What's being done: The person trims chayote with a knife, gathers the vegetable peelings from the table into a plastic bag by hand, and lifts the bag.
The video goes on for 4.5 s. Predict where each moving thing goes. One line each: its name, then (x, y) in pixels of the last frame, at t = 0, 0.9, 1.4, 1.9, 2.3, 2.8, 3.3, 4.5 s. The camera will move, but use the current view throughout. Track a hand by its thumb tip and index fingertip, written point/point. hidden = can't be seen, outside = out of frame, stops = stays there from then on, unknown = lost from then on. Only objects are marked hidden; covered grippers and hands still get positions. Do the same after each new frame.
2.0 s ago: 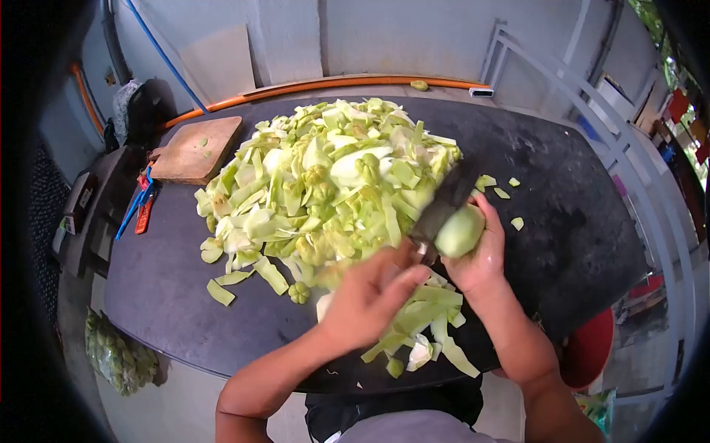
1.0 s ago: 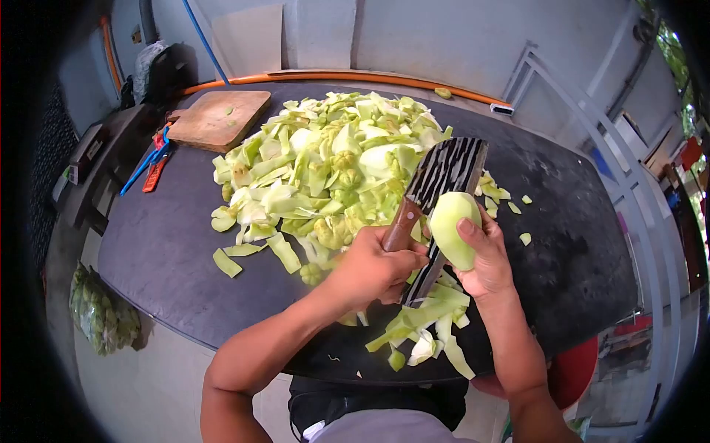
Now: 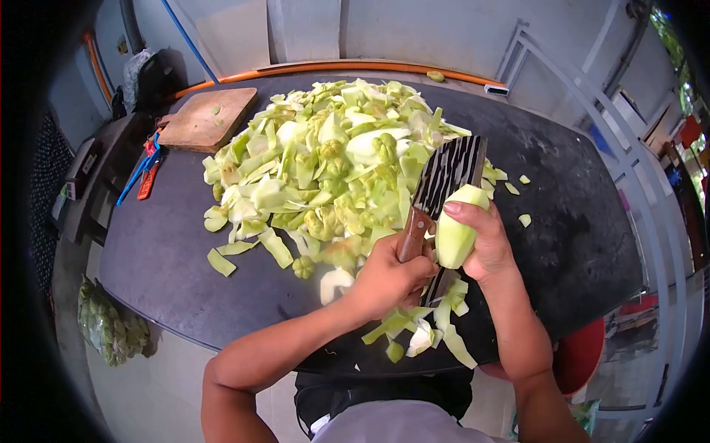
striped cleaver with wooden handle: (444, 188) (447, 192) (449, 195) (445, 183) (378, 136) (354, 134) (365, 136) (443, 203)
peeled chayote piece: (459, 227) (456, 227) (456, 235) (447, 209) (400, 234) (394, 231) (503, 193) (485, 207)
left hand: (436, 267)/(428, 262) (439, 269)/(435, 262) (442, 246)/(435, 243) (426, 235)/(418, 216) (375, 192)/(355, 195) (355, 180)/(341, 185) (368, 182)/(350, 188) (413, 224)/(422, 246)
right hand: (450, 205)/(446, 196) (464, 200)/(448, 198) (459, 200)/(444, 188) (457, 190)/(459, 167) (421, 248)/(419, 198) (414, 253)/(403, 226) (519, 161)/(498, 163) (509, 166)/(484, 160)

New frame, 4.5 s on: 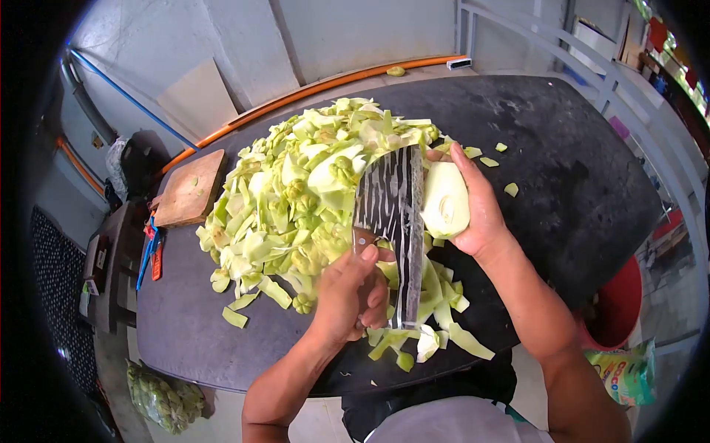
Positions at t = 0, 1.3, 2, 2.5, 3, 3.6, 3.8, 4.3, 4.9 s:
striped cleaver with wooden handle: (394, 213) (387, 211) (388, 210) (387, 211) (393, 211) (393, 211) (394, 203) (285, 175) (480, 254)
peeled chayote piece: (445, 199) (439, 207) (431, 217) (427, 224) (423, 226) (422, 229) (419, 227) (441, 194) (457, 208)
left hand: (367, 244)/(389, 260) (367, 246)/(381, 259) (371, 250)/(383, 267) (382, 253)/(394, 266) (389, 260)/(397, 269) (395, 260)/(388, 278) (386, 257)/(381, 272) (289, 229)/(303, 227) (422, 303)/(432, 262)
right hand: (456, 149)/(430, 152) (466, 146)/(417, 152) (436, 163)/(411, 174) (407, 191)/(401, 186) (403, 197)/(396, 188) (406, 196)/(399, 191) (409, 190)/(398, 186) (455, 155)/(427, 152) (522, 165)/(472, 181)

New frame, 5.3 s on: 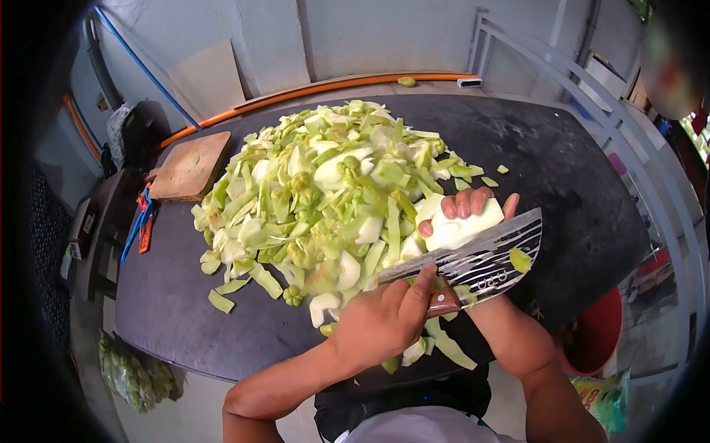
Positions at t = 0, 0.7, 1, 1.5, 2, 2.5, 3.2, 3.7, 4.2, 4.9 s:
striped cleaver with wooden handle: (475, 262) (467, 245) (386, 193) (367, 191) (367, 198) (348, 184) (329, 178) (339, 185) (375, 207) (389, 211)
peeled chayote piece: (460, 225) (443, 229) (444, 223) (488, 234) (527, 249) (585, 325) hidden hidden hidden hidden
peeled chayote piece: hidden hidden hidden (437, 215) (437, 215) (437, 215) (451, 187) (463, 163) (427, 207) (432, 216)
left hand: (419, 305)/(426, 265) (417, 292)/(422, 254) (379, 253)/(376, 228) (364, 240)/(358, 221) (359, 244)/(359, 227) (345, 230)/(342, 216) (334, 223)/(331, 215) (341, 228)/(341, 219) (355, 236)/(370, 252) (363, 238)/(378, 261)
right hand: (521, 194)/(480, 213) (492, 207)/(458, 217) (478, 169)/(425, 181) (481, 221)/(474, 190) (526, 226)/(515, 216) (609, 309)/(606, 311) (446, 215)/(423, 207) (450, 166)/(446, 160) (429, 162)/(415, 169) (435, 154)/(411, 170)

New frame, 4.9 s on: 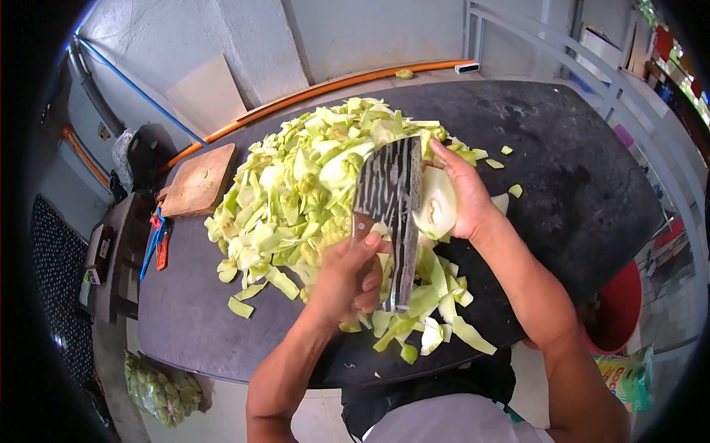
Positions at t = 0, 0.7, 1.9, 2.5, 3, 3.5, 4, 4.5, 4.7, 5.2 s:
striped cleaver with wooden handle: (392, 202) (366, 180) (390, 203) (398, 205) (400, 205) (402, 202) (408, 205) (408, 201) (380, 185) (398, 202)
left hand: (369, 231)/(387, 252) (366, 227)/(359, 246) (384, 241)/(372, 264) (399, 252)/(383, 270) (403, 254)/(388, 273) (405, 254)/(388, 269) (405, 261)/(387, 270) (410, 257)/(398, 264) (383, 247)/(373, 257) (398, 258)/(385, 265)
right hand: (432, 141)/(410, 160) (458, 138)/(432, 159) (430, 152)/(408, 159) (413, 171)/(406, 161) (408, 182)/(405, 166) (409, 180)/(407, 164) (446, 138)/(417, 149) (434, 142)/(423, 155) (448, 142)/(429, 161) (416, 167)/(410, 160)

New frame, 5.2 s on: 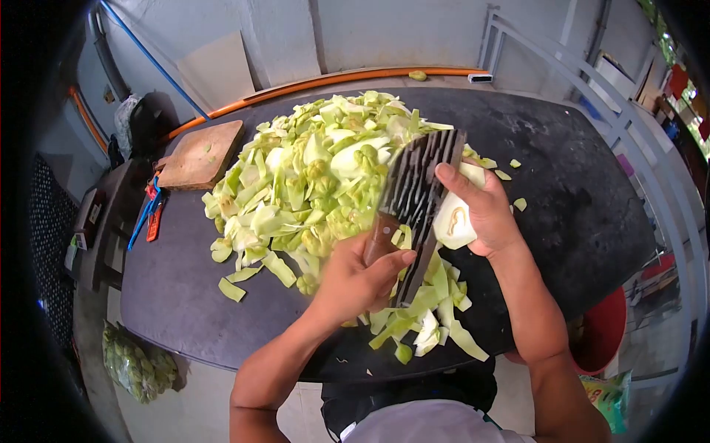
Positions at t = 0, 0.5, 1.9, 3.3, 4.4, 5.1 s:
striped cleaver with wooden handle: (417, 199) (413, 198) (470, 231) (472, 237) (357, 189) (387, 176)
peeled chayote piece: (457, 210) (458, 209) (453, 206) (459, 210) (436, 224) (592, 328)
left hand: (410, 256)/(396, 261) (407, 252)/(392, 256) (421, 280)/(432, 236) (423, 283)/(431, 239) (372, 226)/(357, 192) (362, 213)/(354, 187)
right hand: (442, 167)/(434, 159) (439, 172)/(435, 162) (520, 171)/(469, 164) (516, 176)/(480, 196) (437, 207)/(410, 170) (611, 326)/(612, 322)

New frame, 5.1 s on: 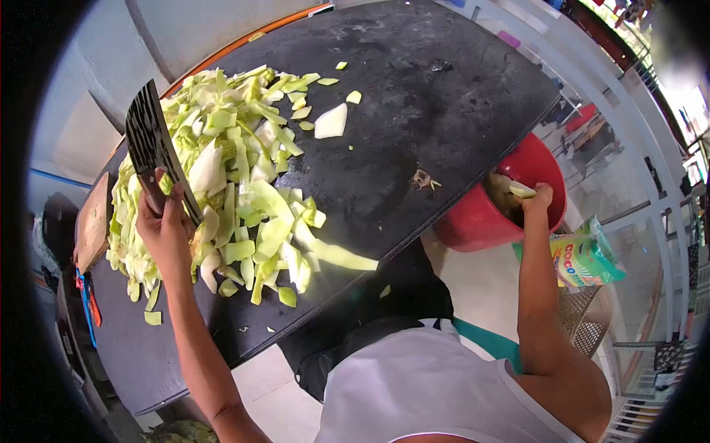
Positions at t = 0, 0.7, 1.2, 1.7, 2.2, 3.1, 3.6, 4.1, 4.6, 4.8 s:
striped cleaver with wooden handle: (155, 146) (127, 173) (129, 161) (145, 150) (92, 251) (114, 358) (124, 364) stops
green and yellow printed plastic bag: (582, 257) (582, 257) (582, 257) (582, 257) (582, 257) (582, 257) (582, 257) (630, 237) (608, 244) (603, 251)
left hand: (175, 187)/(164, 170) (142, 190)/(143, 186) (144, 200)/(155, 197) (140, 194)/(156, 204) (107, 279)/(113, 291) (136, 371)/(125, 364) (125, 327)/(109, 303) outside outside outside
right hand: (542, 180)/(542, 176) (394, 297)/(383, 295) (380, 318)/(366, 311) (219, 164)/(213, 132) (317, 41)/(317, 36) (566, 386)/(574, 360) (594, 381)/(599, 367) (611, 279)/(620, 262) (586, 276)/(587, 275) (581, 281)/(582, 281)

